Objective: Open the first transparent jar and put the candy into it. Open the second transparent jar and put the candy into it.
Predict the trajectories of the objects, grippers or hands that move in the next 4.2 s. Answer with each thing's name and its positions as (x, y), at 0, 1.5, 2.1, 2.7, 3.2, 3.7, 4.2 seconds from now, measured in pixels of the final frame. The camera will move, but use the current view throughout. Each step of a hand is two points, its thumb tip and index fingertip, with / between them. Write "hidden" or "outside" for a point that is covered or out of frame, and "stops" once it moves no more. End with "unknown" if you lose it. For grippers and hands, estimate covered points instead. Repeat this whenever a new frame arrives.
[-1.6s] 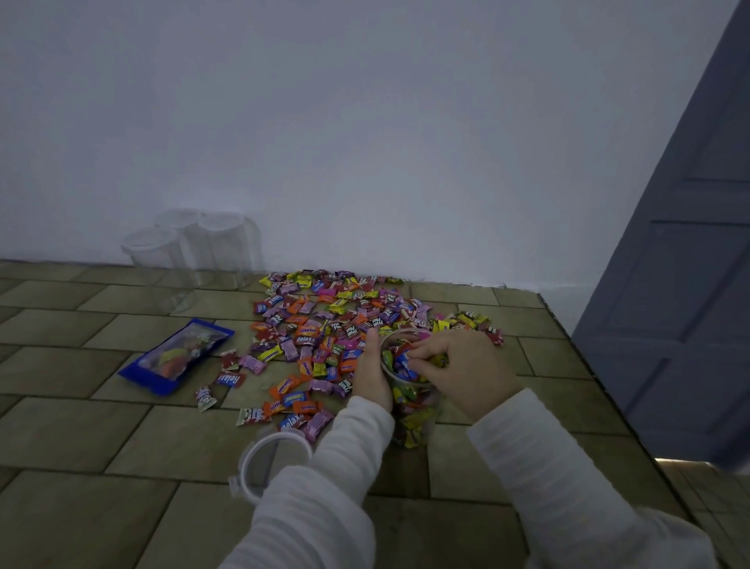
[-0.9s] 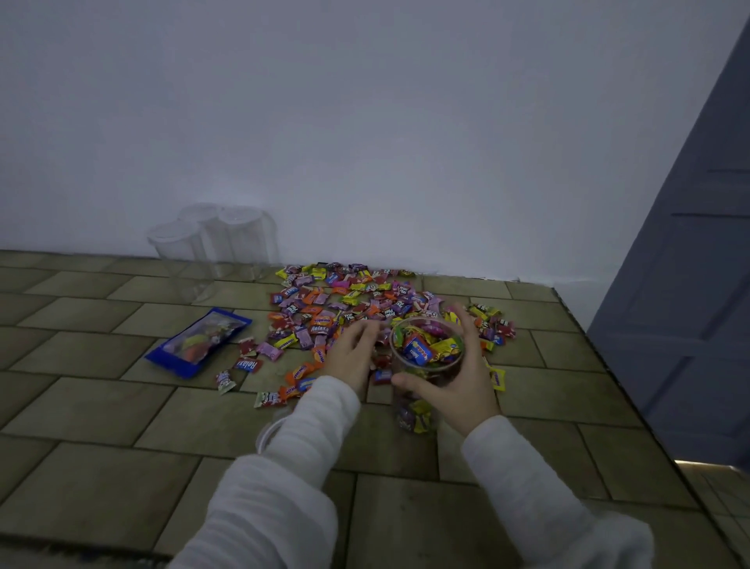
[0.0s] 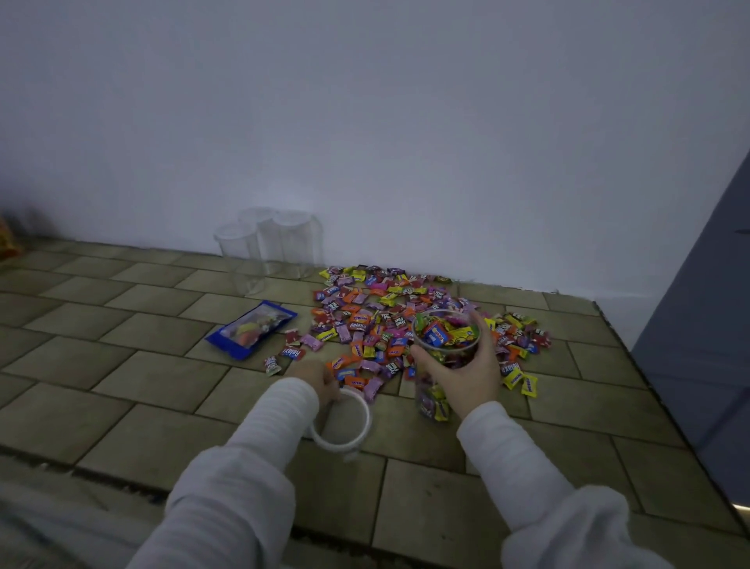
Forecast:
transparent jar full of candy: (442, 364) (317, 242) (289, 261) stops
round clear lid with white rim: (340, 420) (300, 277) (271, 304) (269, 313) stops
tall transparent jar: (296, 244) (296, 244) (296, 244) (296, 244) (306, 234) (314, 230) (373, 235)
round clear lid with white rim: (292, 218) (292, 218) (292, 218) (292, 218) (297, 211) (305, 203) (366, 191)
left hand: (338, 387)/(332, 387) (291, 287)/(297, 286) (258, 303)/(261, 299) (254, 251)/(256, 249) (304, 216)/(293, 202) (316, 209)/(305, 190) (379, 199)/(371, 176)
right hand: (414, 350)/(465, 306) (293, 230)/(325, 210) (265, 250)/(296, 227) (313, 237)/(321, 235) (309, 248)/(315, 225) (298, 229)/(316, 208) (344, 227)/(365, 191)

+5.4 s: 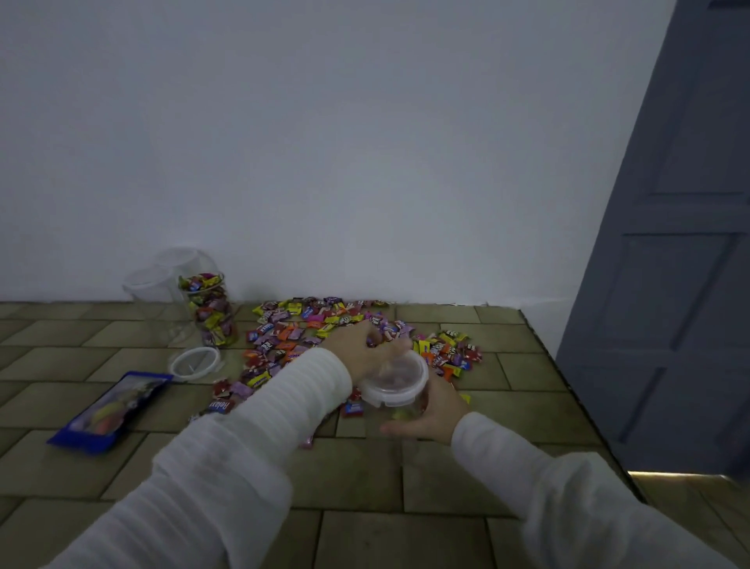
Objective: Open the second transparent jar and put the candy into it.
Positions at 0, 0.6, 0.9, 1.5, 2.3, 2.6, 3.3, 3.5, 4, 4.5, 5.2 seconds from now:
round clear lid with white rim: (393, 374) (393, 372) (401, 380) (401, 369) (402, 365) (366, 331) (342, 473) (351, 476) stops
left hand: (415, 343)/(380, 350) (391, 329)/(371, 339) (434, 332)/(413, 355) (400, 400)/(410, 354) (424, 399)/(412, 355) (353, 312)/(353, 302) (334, 435)/(328, 439) (335, 409)/(330, 411) (305, 358)/(298, 353) (272, 326)/(258, 322) (288, 328)/(268, 317)
right hand: (383, 431)/(387, 371) (381, 428)/(389, 373) (388, 426)/(387, 380) (383, 426)/(389, 376) (385, 423)/(391, 376) (385, 428)/(395, 375) (395, 456)/(396, 377) (430, 435)/(422, 365) (367, 328)/(365, 313) (290, 304)/(295, 298) (256, 310)/(254, 307)

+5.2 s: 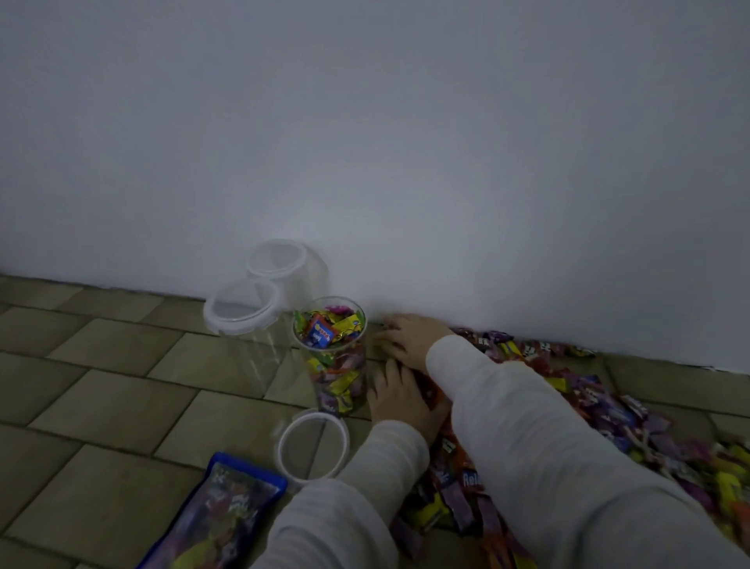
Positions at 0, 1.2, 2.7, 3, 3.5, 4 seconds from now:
handful of wrapped candies: hidden (463, 399) outside outside outside outside
handful of wrapped candies: hidden (495, 378) outside outside outside outside
left hand: (444, 391)/(403, 359) (475, 394)/(464, 394) outside outside outside outside
right hand: (383, 343)/(374, 332) (477, 376)/(490, 371) outside outside outside outside

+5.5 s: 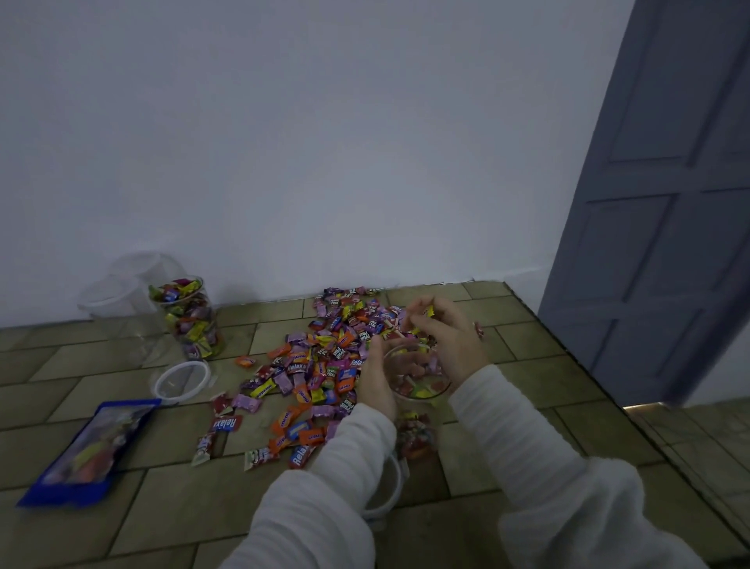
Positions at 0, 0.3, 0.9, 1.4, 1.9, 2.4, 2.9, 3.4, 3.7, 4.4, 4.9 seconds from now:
handful of wrapped candies: hidden hidden hidden hidden (256, 414) (256, 411) (256, 408) (240, 380) (247, 370) (320, 314) (379, 316)
handful of wrapped candies: hidden hidden hidden hidden hidden hidden hidden (298, 336) (313, 327) (408, 272) (454, 308)
left hand: (380, 333)/(416, 347) (380, 332)/(415, 342) (380, 331)/(418, 342) (308, 422)/(251, 383) (272, 413)/(237, 385) (256, 404)/(253, 394) (249, 389)/(249, 392) (235, 357)/(234, 361) (251, 348)/(252, 351) (331, 294)/(332, 294) (395, 298)/(395, 295)
right hand: (411, 316)/(408, 316) (419, 319)/(418, 329) (407, 342)/(401, 335) (265, 366)/(262, 362) (234, 380)/(231, 357) (252, 365)/(264, 361) (252, 351)/(264, 356) (301, 292)/(299, 325) (317, 287)/(315, 322) (433, 231)/(415, 274) (477, 265)/(447, 287)

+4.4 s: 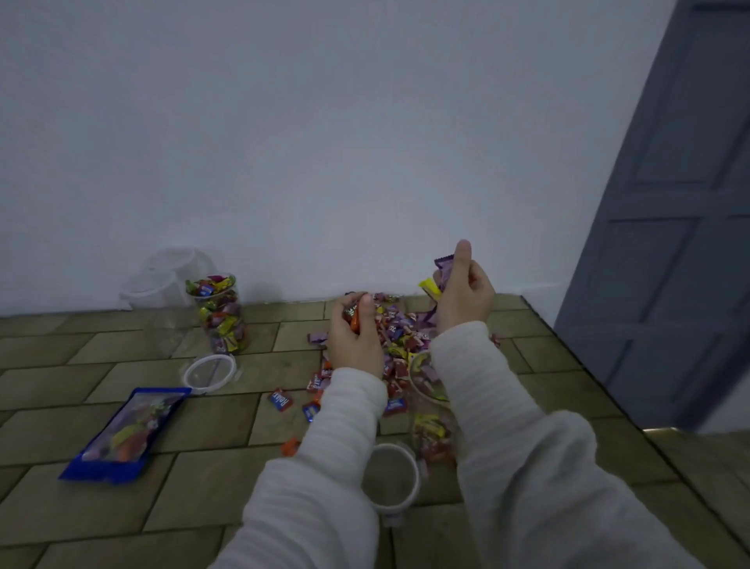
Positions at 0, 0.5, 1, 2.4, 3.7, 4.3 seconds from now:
handful of wrapped candies: (354, 314) (409, 320) (426, 336) hidden hidden hidden
handful of wrapped candies: (441, 279) (481, 317) (479, 322) (460, 321) (460, 352) hidden
left hand: (365, 296)/(365, 296) (426, 303)/(425, 300) (447, 323)/(446, 319) (406, 342)/(452, 361) (404, 342)/(443, 358) (402, 333)/(412, 344)
right hand: (466, 242)/(447, 282) (505, 276)/(473, 296) (500, 286)/(474, 317) (458, 286)/(456, 308) (438, 346)/(430, 342) (427, 309)/(413, 325)

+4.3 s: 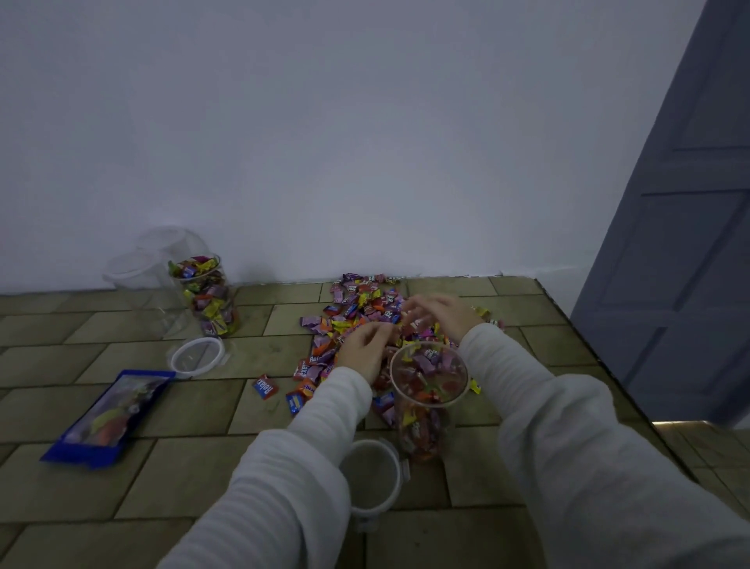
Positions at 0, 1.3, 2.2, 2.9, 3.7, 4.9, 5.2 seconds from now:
handful of wrapped candies: hidden hidden (351, 288) (345, 276) (377, 304) hidden hidden
handful of wrapped candies: hidden hidden (376, 289) (395, 245) (460, 277) (456, 294) (455, 295)
left hand: (388, 322)/(399, 334) (357, 286)/(356, 274) (348, 287)/(346, 291) (346, 265)/(351, 259) (390, 288)/(397, 282) (400, 306)/(424, 311) (376, 318)/(420, 315)
right hand: (416, 296)/(401, 313) (362, 287)/(362, 277) (368, 287)/(371, 286) (384, 236)/(387, 244) (455, 256)/(448, 264) (448, 274)/(440, 285) (452, 273)/(443, 283)

